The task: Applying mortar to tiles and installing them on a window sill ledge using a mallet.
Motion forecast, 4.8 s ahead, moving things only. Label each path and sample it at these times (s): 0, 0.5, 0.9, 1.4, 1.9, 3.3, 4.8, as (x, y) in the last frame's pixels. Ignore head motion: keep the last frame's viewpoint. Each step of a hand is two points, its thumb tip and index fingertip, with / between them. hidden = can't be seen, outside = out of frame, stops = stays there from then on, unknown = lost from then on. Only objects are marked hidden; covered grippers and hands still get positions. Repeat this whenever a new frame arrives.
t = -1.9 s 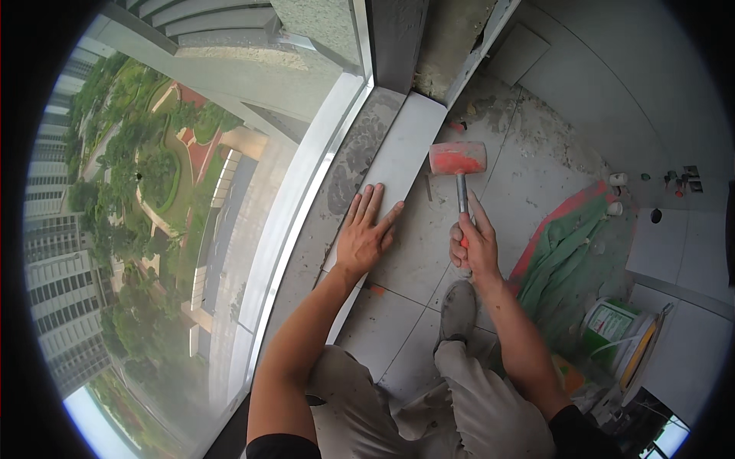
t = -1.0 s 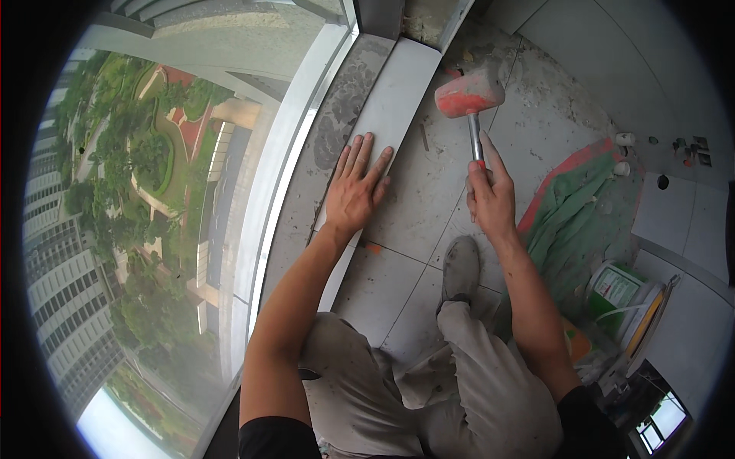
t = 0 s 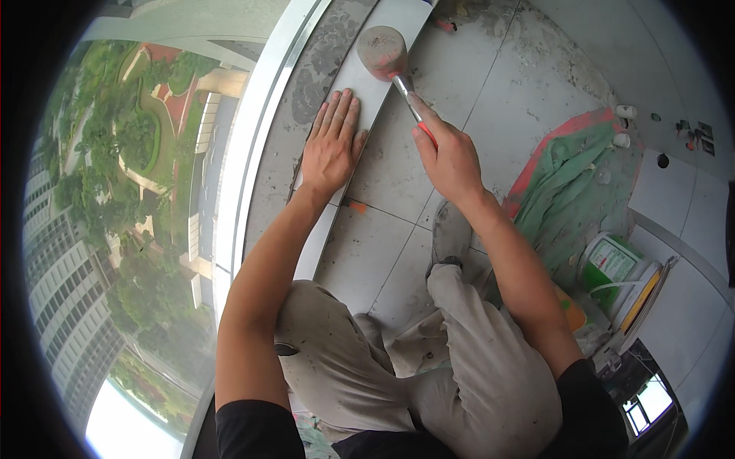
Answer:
red rubber mallet: (389, 69) (403, 39) (406, 34) (399, 29) (401, 30) (422, 88) (394, 47)
left hand: (367, 131)/(359, 96) (380, 119)/(375, 83) unknown
right hand: (418, 129)/(416, 93) (424, 100)/(425, 63) (428, 98)/(430, 61) (422, 86)/(423, 54) (424, 87)/(425, 54) (422, 98)/(416, 70) (415, 93)/(411, 58)

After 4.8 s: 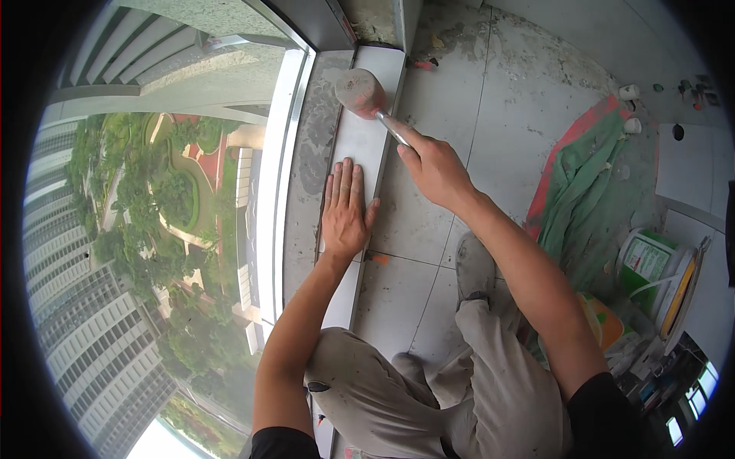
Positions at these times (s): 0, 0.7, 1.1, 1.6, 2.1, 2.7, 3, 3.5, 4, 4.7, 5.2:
red rubber mallet: (371, 107) (375, 103) (376, 111) (365, 138) (349, 163) (357, 176) (359, 172) (357, 167) (347, 282) (336, 296) (336, 296)
left hand: (376, 195)/(357, 160) (377, 187)/(361, 154) (363, 200)/(358, 170) (366, 276)/(346, 250) unknown
right hand: (402, 145)/(390, 112) (407, 148)/(395, 116) (406, 152)/(391, 121) (403, 178)/(384, 145) (387, 198)/(366, 168) (395, 208)/(374, 180) (395, 202)/(374, 174) (399, 202)/(378, 173) (404, 296)/(365, 284) (386, 307)/(353, 301) (392, 307)/(353, 300)

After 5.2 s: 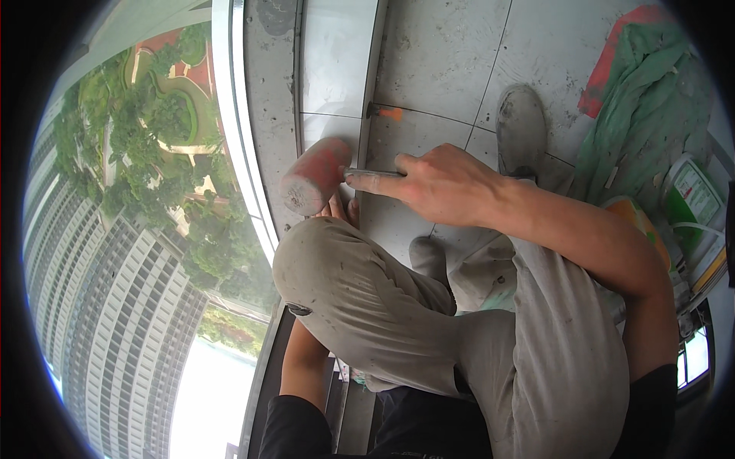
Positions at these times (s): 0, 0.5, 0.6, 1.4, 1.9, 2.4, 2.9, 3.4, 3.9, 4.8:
red rubber mallet: (331, 174) (338, 155) (341, 112) (369, 45) (349, 48) (344, 39) outside outside outside hidden
right hand: (412, 186)/(356, 178) (418, 176)/(366, 157) (430, 145)/(378, 116) (448, 90)/(409, 56) (429, 90)/(385, 56) (424, 76)/(379, 39) (442, 46)/outside outside outside outside

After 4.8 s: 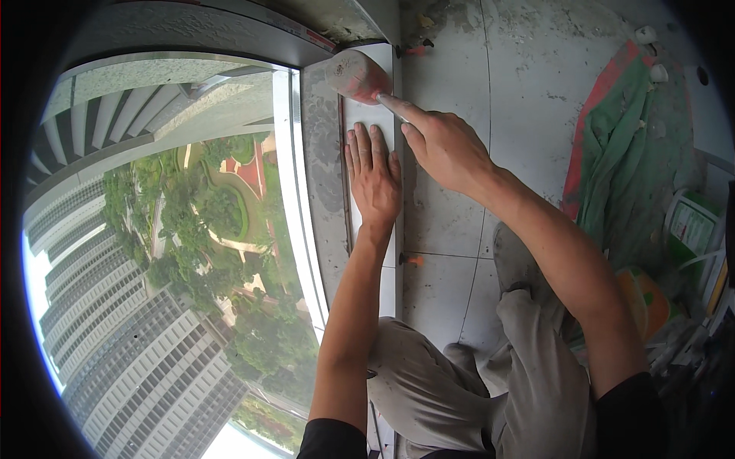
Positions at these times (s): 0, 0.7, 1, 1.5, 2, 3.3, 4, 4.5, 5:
red rubber mallet: (370, 90) (399, 110) (389, 134) (375, 130) (451, 144) (468, 96) (518, 136) stops
left hand: (394, 152)/(372, 125) (390, 151)/(368, 126) (394, 250)/(382, 223) (415, 277)/(387, 256) (403, 271)/(389, 247) (396, 145)/(388, 119) (436, 112)/(436, 107) (420, 54)/(429, 60) (404, 62)/(403, 64)
right hand: (409, 129)/(388, 98) (439, 142)/(418, 106) (431, 161)/(408, 132) (421, 154)/(399, 130) (489, 190)/(483, 155) (479, 142)/(480, 112) (453, 54)/(455, 55) (393, 57)/(405, 66) (387, 66)/(394, 68)

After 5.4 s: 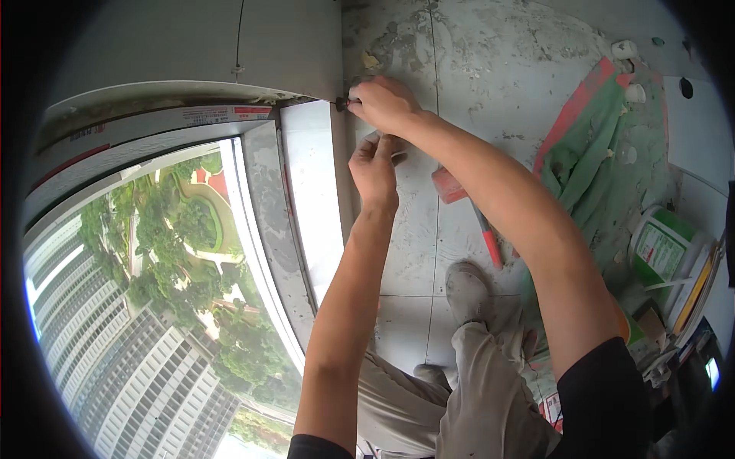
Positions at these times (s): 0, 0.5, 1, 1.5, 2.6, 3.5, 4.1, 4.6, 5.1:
red and black tile leveler: (345, 104) (371, 95) (451, 105) stops
orange and black tile leveler: (371, 305) (371, 305) (371, 305) hidden hidden (373, 298) (377, 294) (378, 290) (369, 302)
left hand: (389, 129)/(393, 131) (396, 282)/(399, 276) (376, 301)/(380, 294) (382, 296)/(387, 292) (381, 293)/(390, 295) (431, 332)/(425, 326) (449, 339)/(445, 326) (434, 334)/(427, 322) (433, 345)/(426, 328)
right hand: (350, 107)/(360, 101) (388, 96)/(389, 90) (376, 287)/(383, 278) (372, 299)/(374, 295) (367, 295)/(378, 294) (388, 292)/(387, 288) (384, 289)/(392, 283) (384, 285)/(395, 282) (373, 295)/(385, 291)

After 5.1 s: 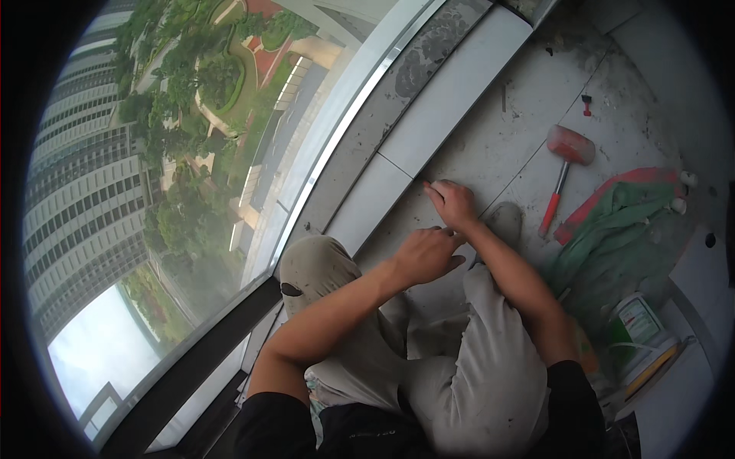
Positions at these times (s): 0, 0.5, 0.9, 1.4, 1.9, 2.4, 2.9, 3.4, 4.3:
left hand: (461, 261)/(461, 242) (460, 264)/(459, 245) (459, 256)/(458, 238) (452, 255)/(456, 232) (451, 253)/(455, 231) (451, 255)/(455, 236) (450, 252)/(455, 230) (451, 253)/(455, 230) (444, 249)/(447, 228)

